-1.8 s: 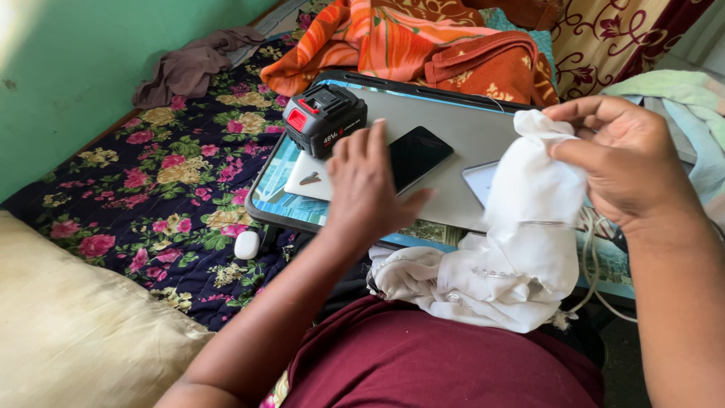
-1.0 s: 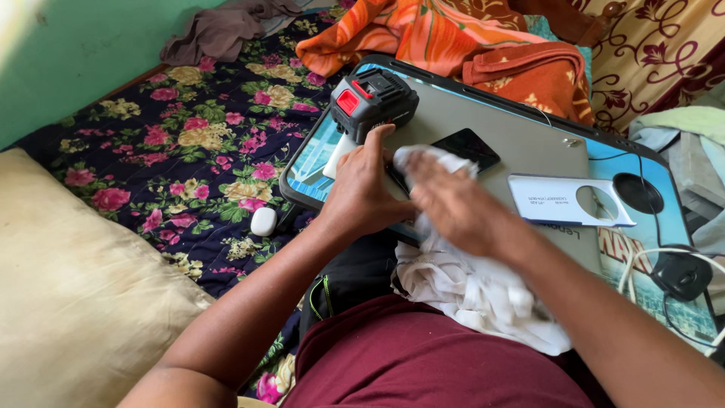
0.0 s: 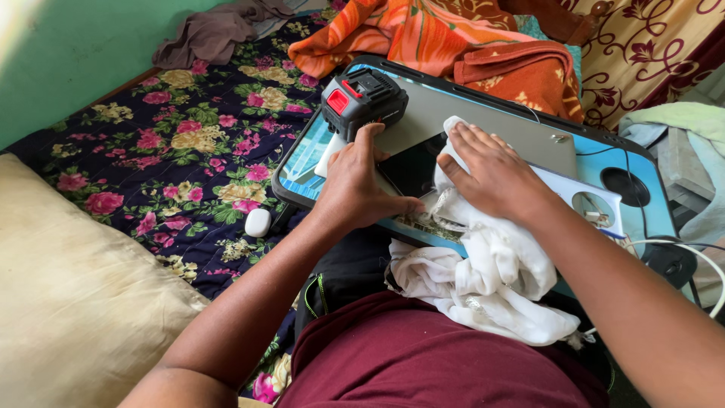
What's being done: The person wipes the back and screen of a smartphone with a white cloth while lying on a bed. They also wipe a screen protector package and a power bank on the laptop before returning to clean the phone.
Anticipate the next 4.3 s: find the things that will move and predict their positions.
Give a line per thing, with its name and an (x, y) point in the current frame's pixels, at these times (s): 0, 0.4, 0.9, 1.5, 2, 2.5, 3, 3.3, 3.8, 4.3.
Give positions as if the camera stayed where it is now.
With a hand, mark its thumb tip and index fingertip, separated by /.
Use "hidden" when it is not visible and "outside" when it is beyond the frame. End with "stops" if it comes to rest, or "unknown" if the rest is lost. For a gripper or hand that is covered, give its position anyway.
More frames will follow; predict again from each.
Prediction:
black smartphone: (421, 165) (434, 151) (429, 162) (427, 163) (425, 159) (414, 163) (417, 152) (408, 167) (414, 172) (427, 163)
white cloth: (487, 263) (468, 284) (513, 262) (493, 271) (476, 277) (478, 271) (474, 274) (477, 263) (478, 266) (494, 267)
left hand: (418, 211)/(380, 121) (404, 204)/(378, 123) (414, 211)/(374, 121) stops
right hand: (440, 162)/(455, 126) (409, 218)/(405, 169) (527, 185)/(519, 169) (470, 169)/(479, 150) (443, 179)/(429, 172) (443, 157)/(431, 152) (419, 166)/(404, 157) (434, 143)/(425, 133) (433, 146)/(422, 140) (483, 151)/(472, 145)

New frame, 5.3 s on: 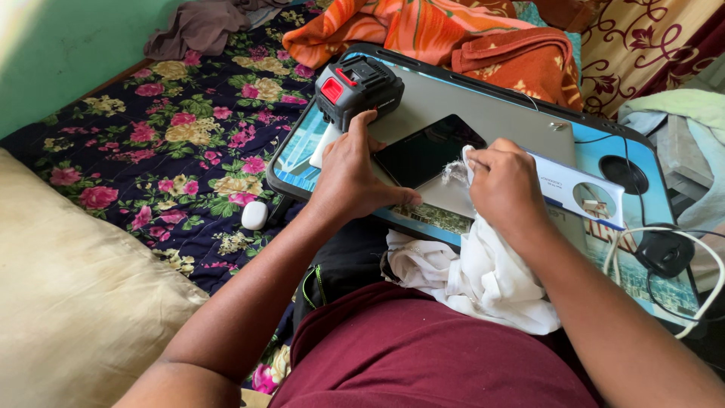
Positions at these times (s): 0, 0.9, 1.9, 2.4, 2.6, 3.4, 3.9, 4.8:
black smartphone: (428, 151) (421, 147) (421, 149) (442, 151) (445, 154) (449, 159) (444, 151) (433, 159)
white cloth: (487, 274) (488, 282) (488, 287) (512, 271) (509, 274) (500, 282) (505, 275) (489, 266)
left hand: (413, 202)/(371, 111) (414, 202)/(390, 122) (412, 198)/(397, 151) (434, 205)/(424, 152) (412, 172)/(434, 91) (410, 166)/(471, 102) (452, 184)/(433, 107) (409, 191)/(402, 115)
right hand: (478, 162)/(469, 155) (465, 192)/(438, 184) (460, 198)/(436, 192) (509, 172)/(502, 159) (510, 174)/(504, 163) (506, 182)/(489, 167) (498, 169)/(499, 157) (468, 145)/(466, 129)

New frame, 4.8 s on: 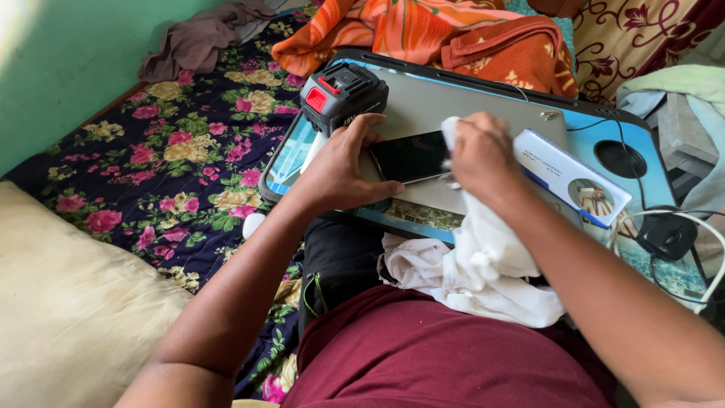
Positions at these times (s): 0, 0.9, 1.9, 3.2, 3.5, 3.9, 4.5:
black smartphone: (417, 156) (455, 143) (441, 138) (419, 145) (413, 153) (416, 145) (430, 135)
white cloth: (485, 258) (468, 269) (466, 277) (483, 245) (485, 244) (470, 270) (468, 235)
left hand: (396, 190)/(383, 116) (391, 186)/(378, 110) (385, 194)/(374, 112) (439, 219)/(459, 197) (432, 190)/(374, 116) (418, 191)/(372, 115) (466, 150)/(451, 145)
right hand: (454, 140)/(451, 124) (381, 186)/(382, 133) (388, 209)/(379, 170) (484, 171)/(485, 138) (483, 156)/(463, 130) (446, 199)/(421, 187) (495, 164)/(489, 124)

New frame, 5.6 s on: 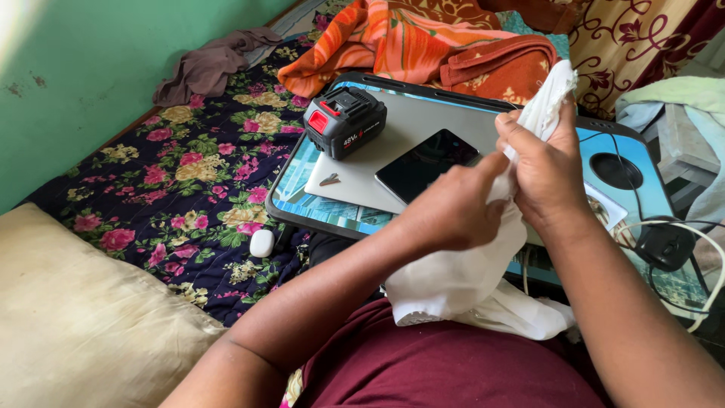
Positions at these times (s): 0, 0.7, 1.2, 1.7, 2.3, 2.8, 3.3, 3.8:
black smartphone: (427, 165) (417, 167) (405, 167) (403, 169) (387, 175) (421, 149) (396, 175) (408, 165)
white cloth: (481, 261) (463, 266) (463, 255) (460, 247) (453, 261) (446, 277) (454, 254) (459, 261)
left hand: (502, 207)/(502, 164) (434, 219)/(383, 142) (421, 210)/(376, 136) (416, 206)/(374, 134) (416, 209)/(370, 135) (409, 204)/(371, 132) (419, 208)/(371, 138) (418, 210)/(371, 136)
right hand: (502, 122)/(533, 81) (441, 183)/(453, 160) (438, 171)/(448, 161) (435, 148)/(443, 141) (414, 173)/(416, 162) (397, 212)/(396, 195) (423, 165)/(433, 151) (457, 175)/(469, 171)

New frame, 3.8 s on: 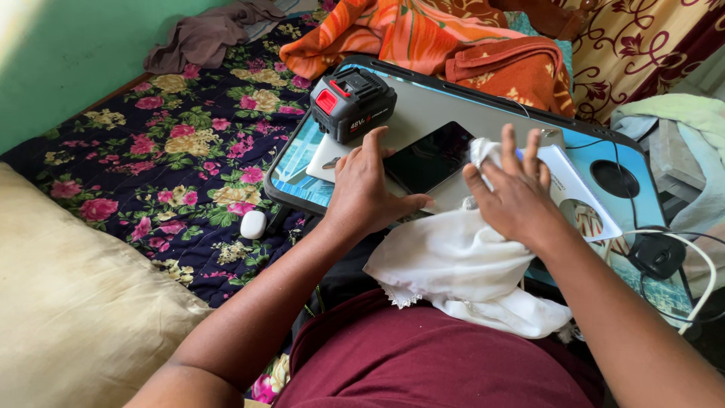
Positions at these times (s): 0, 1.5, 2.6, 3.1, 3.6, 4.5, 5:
black smartphone: (429, 158) (420, 156) (420, 154) (447, 124) (472, 91) (450, 131) (448, 132)
white cloth: (459, 258) (458, 259) (447, 261) (448, 265) (449, 266) (458, 273) (454, 277)
left hand: (425, 205)/(382, 125) (400, 191)/(370, 119) (399, 191)/(370, 115) (452, 106)/(417, 40) (441, 13)/(503, 31) (467, 53)/(507, 92) (465, 55)/(501, 97)
right hand: (466, 173)/(474, 170) (487, 183)/(485, 171) (465, 187)/(497, 152) (467, 189)/(517, 142) (471, 188)/(523, 140) (471, 205)/(465, 178) (460, 218)/(450, 178)

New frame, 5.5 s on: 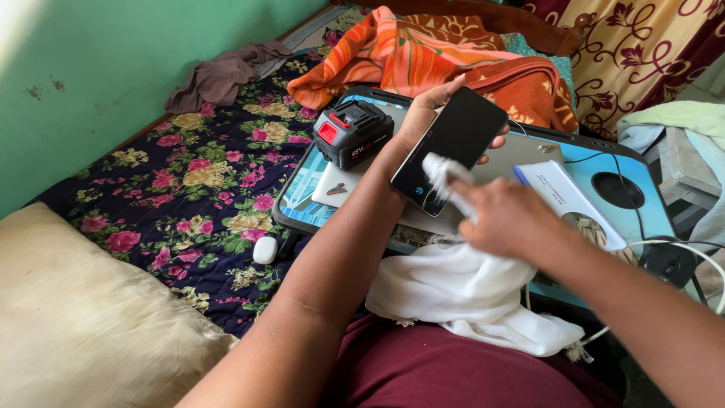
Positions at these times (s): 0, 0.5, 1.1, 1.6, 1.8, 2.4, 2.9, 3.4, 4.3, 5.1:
black smartphone: (450, 147) (451, 148) (439, 164) (438, 166) (442, 153) (442, 157) (442, 150) (441, 158) (444, 148) (439, 155)
white cloth: (464, 288) (471, 278) (467, 258) (467, 259) (472, 244) (474, 253) (469, 277) (472, 266) (468, 268) (474, 246)
left hand: (458, 78)/(497, 117) (458, 84)/(489, 118) (450, 81)/(473, 104) (457, 75)/(479, 100) (447, 80)/(477, 102) (450, 81)/(476, 111) (441, 75)/(479, 102) (453, 76)/(489, 104) (441, 73)/(477, 100) (430, 63)/(477, 103)
right hand: (469, 225)/(453, 179) (484, 209)/(445, 177) (498, 183)/(461, 138) (493, 181)/(456, 140) (500, 155)/(479, 109) (516, 164)/(484, 122) (496, 210)/(458, 168) (508, 181)/(486, 140) (484, 194)/(448, 159) (505, 156)/(471, 116)

